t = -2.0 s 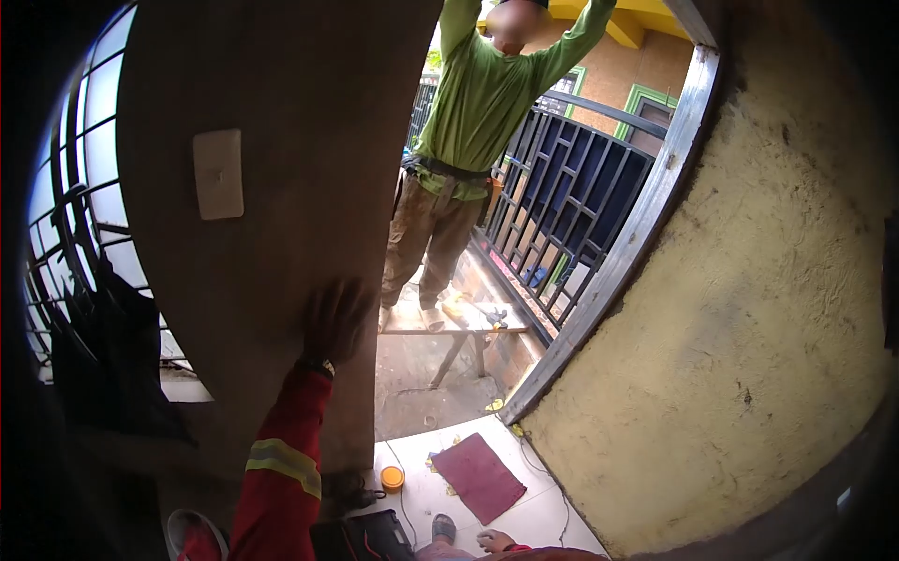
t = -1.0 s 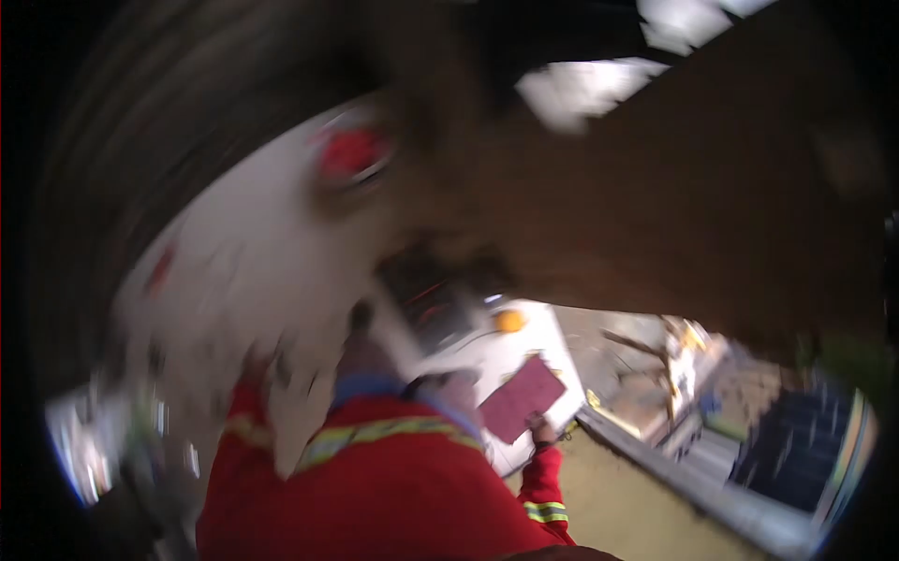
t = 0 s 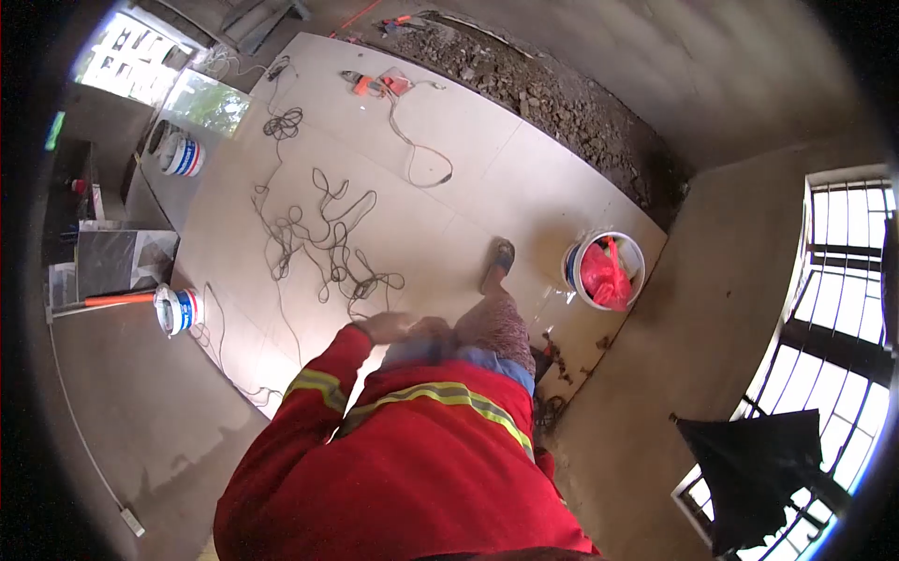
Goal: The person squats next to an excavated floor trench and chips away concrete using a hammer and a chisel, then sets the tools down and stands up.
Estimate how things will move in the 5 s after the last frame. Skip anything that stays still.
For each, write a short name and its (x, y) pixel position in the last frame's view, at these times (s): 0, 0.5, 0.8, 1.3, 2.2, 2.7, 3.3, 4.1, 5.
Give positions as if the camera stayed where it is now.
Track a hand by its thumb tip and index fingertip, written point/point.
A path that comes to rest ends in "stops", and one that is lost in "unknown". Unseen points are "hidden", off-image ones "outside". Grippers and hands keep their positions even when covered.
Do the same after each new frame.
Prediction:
left hand: (404, 334)/(411, 320) (394, 341)/(393, 335) (405, 279)/(404, 275) (411, 163)/(410, 153) outside outside outside (391, 5)/(392, 10) outside
right hand: (529, 434)/(531, 433) (594, 222)/(599, 226) (511, 101)/(517, 101) (558, 13)/(548, 13) outside outside outside outside outside

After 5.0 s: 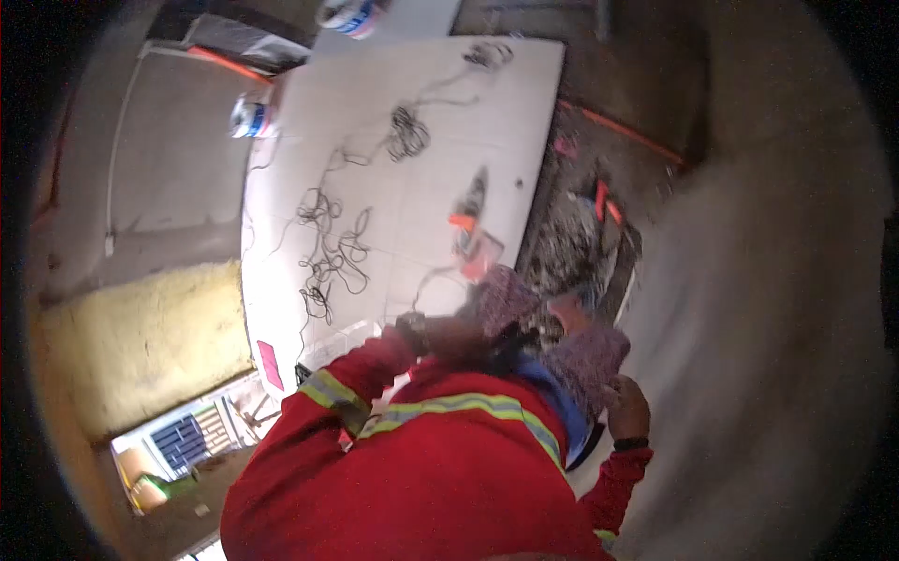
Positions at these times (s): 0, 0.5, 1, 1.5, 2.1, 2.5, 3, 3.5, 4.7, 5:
claw hammer with red handle: (600, 213) (600, 213) (600, 213) (602, 216) (590, 223) (645, 240) (647, 247) (647, 233) (662, 223) (652, 225)
chisel with orange grip: (617, 215) (617, 215) (617, 215) (616, 216) (631, 203) (648, 187) (638, 190) (650, 204) stops
left hand: (474, 355)/(481, 345) (483, 332)/(483, 333) (590, 214)/(594, 209) (610, 206)/(618, 200) (629, 199)/(633, 193) (646, 178)/(649, 173) (640, 191)/(642, 187) (648, 209)/(653, 199) stops
right hand: (605, 391)/(612, 381) (622, 312)/(627, 306) (609, 253)/(614, 251) (592, 222)/(606, 216) (592, 226)/(601, 219) (633, 239)/(636, 231) (657, 262)/(653, 253) (635, 250)/(656, 244) (651, 230)/(663, 228) (647, 230)/(664, 230)

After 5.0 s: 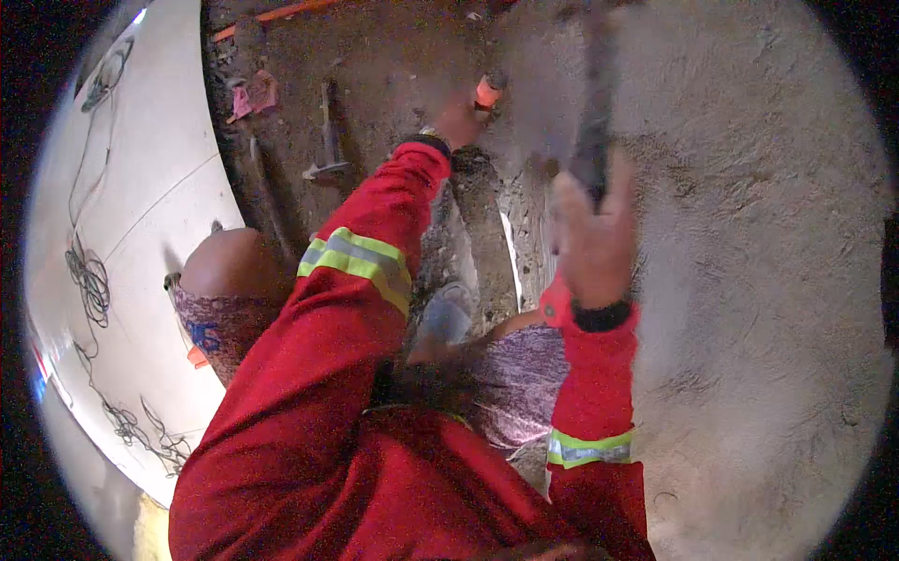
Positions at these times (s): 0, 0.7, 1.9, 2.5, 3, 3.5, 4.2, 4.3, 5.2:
claw hammer with red handle: (590, 161) (665, 169) (604, 207) (559, 171) (816, 254) (798, 238) (787, 208) (799, 161) (418, 168)
chisel with orange grip: (486, 97) (487, 103) (452, 79) (333, 125) (72, 419) hidden hidden hidden hidden
left hand: (491, 111)/(487, 90) (486, 125)/(489, 96) (472, 91)/(464, 91) (368, 122)/(339, 108) (78, 445)/(66, 395) unknown
right hand: (569, 176)/(604, 148) (602, 174)/(657, 144) (585, 224)/(608, 190) (557, 204)/(558, 169) (833, 343)/(838, 255) (823, 297)/(810, 232) (828, 289)/(811, 218) (856, 257)/(827, 183) (366, 217)/(429, 207)

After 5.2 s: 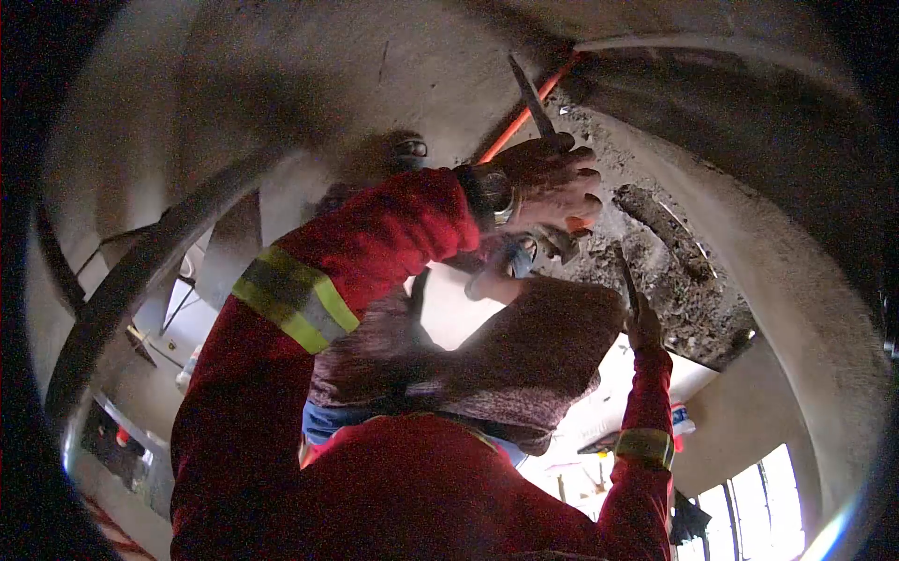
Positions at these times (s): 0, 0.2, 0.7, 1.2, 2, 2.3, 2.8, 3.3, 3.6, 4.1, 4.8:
claw hammer with red handle: (629, 285) (608, 257) (589, 277) (582, 263) (603, 269) (632, 322) (645, 286) (652, 303) (638, 281) (643, 280) (617, 301)
chisel with orange grip: (551, 147) (585, 149) (619, 237) (684, 243) (663, 225) (661, 231) (654, 231) (649, 229) (650, 226) (649, 222) (632, 204)
left hand: (570, 210)/(575, 203) (593, 205)/(598, 202) (614, 237)/(625, 240) (679, 255)/(681, 244) (657, 235)/(664, 226) (655, 240)/(661, 231) (647, 242)/(650, 232) (642, 240)/(644, 230) (646, 235)/(649, 228) (645, 233)/(647, 224) (628, 218)/(632, 215)
right hand: (628, 320)/(641, 298) (604, 311)/(613, 293) (579, 283)/(590, 267) (578, 278)/(589, 262) (586, 299)/(597, 291) (623, 322)/(626, 320) (639, 294)/(639, 288) (649, 304)/(648, 300) (635, 288)/(636, 283) (635, 286)/(637, 281) (612, 301)/(612, 297)

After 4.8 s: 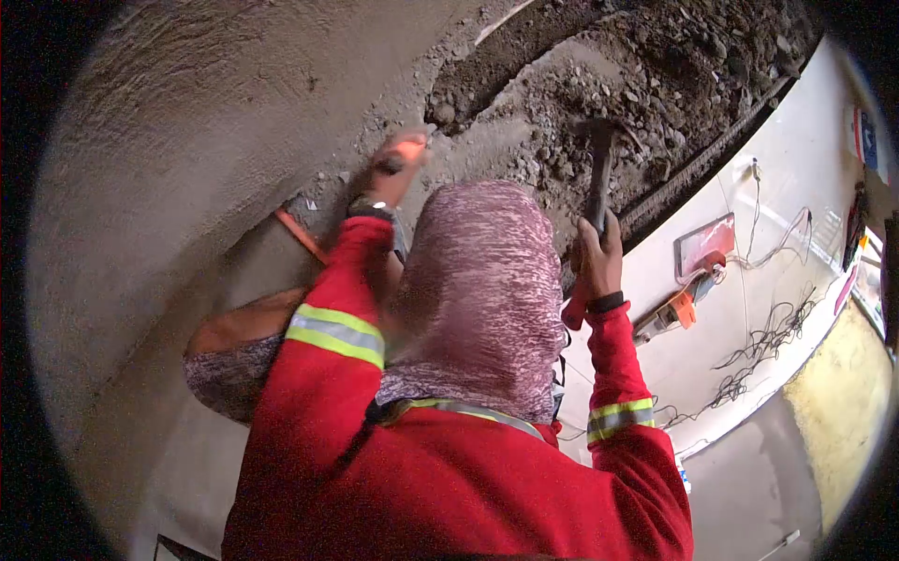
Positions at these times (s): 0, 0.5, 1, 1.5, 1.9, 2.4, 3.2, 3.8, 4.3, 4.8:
claw hammer with red handle: (597, 208) (580, 215) (600, 215) (581, 217) (575, 194) (577, 199) (541, 165) (471, 127) (467, 116) (465, 130)
chisel with orange grip: (403, 151) (485, 154) (518, 157) (494, 151) (506, 134) (455, 130) (372, 104) (388, 91) (388, 97) (396, 100)
left hand: (433, 156)/(430, 146) (505, 175)/(507, 153) (531, 181)/(529, 169) (498, 161)/(507, 150) (508, 146)/(520, 133) (463, 139)/(465, 128) (392, 113)/(385, 103) (396, 104)/(404, 96) (396, 103)/(397, 95) (410, 101)/(407, 88)
right hand: (584, 224)/(589, 211) (569, 238)/(579, 220) (585, 234)/(595, 218) (568, 244)/(577, 227) (562, 257)/(569, 233) (562, 243)/(576, 217) (535, 195)/(547, 163) (492, 183)/(493, 126) (478, 172)/(479, 100) (488, 175)/(487, 121)

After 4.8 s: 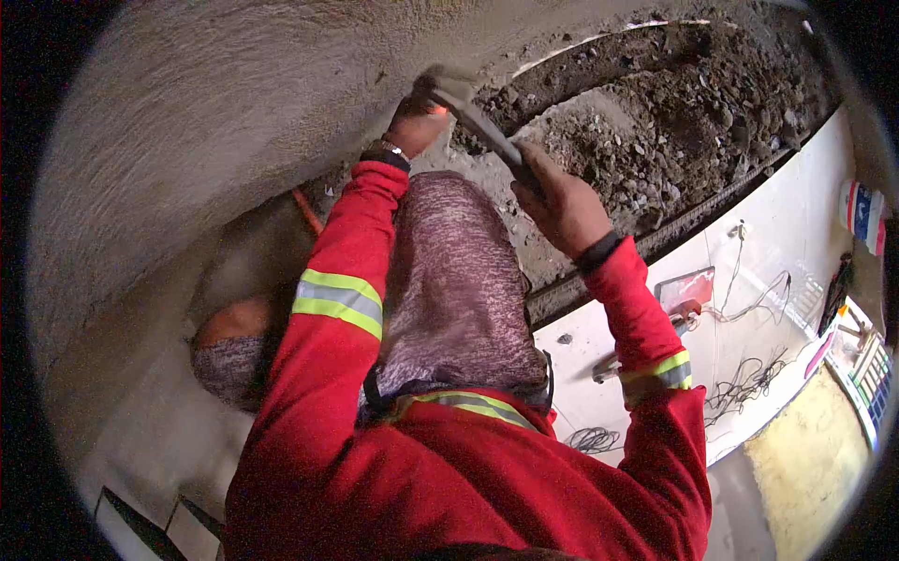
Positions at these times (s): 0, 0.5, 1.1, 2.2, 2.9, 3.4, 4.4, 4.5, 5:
claw hammer with red handle: (506, 150) (518, 152) (541, 135) (540, 157) (520, 159) (535, 148) (559, 141) (654, 125) (702, 123)
chisel with orange grip: (437, 111) (447, 104) (451, 102) (454, 105) (456, 107) (461, 103) stops
left hand: (450, 115)/(449, 103) (457, 109)/(458, 104) (459, 116)/(456, 110) (462, 119)/(457, 111) (463, 115)/(459, 108) (472, 112)/(466, 107) (470, 107)/(465, 98) stops
right hand: (517, 191)/(524, 146) (530, 196)/(541, 152) (528, 193)/(547, 142) (543, 198)/(561, 147) (533, 200)/(542, 152) (546, 192)/(560, 148) (558, 186)/(579, 140) (610, 172)/(649, 120) (624, 177)/(677, 123)

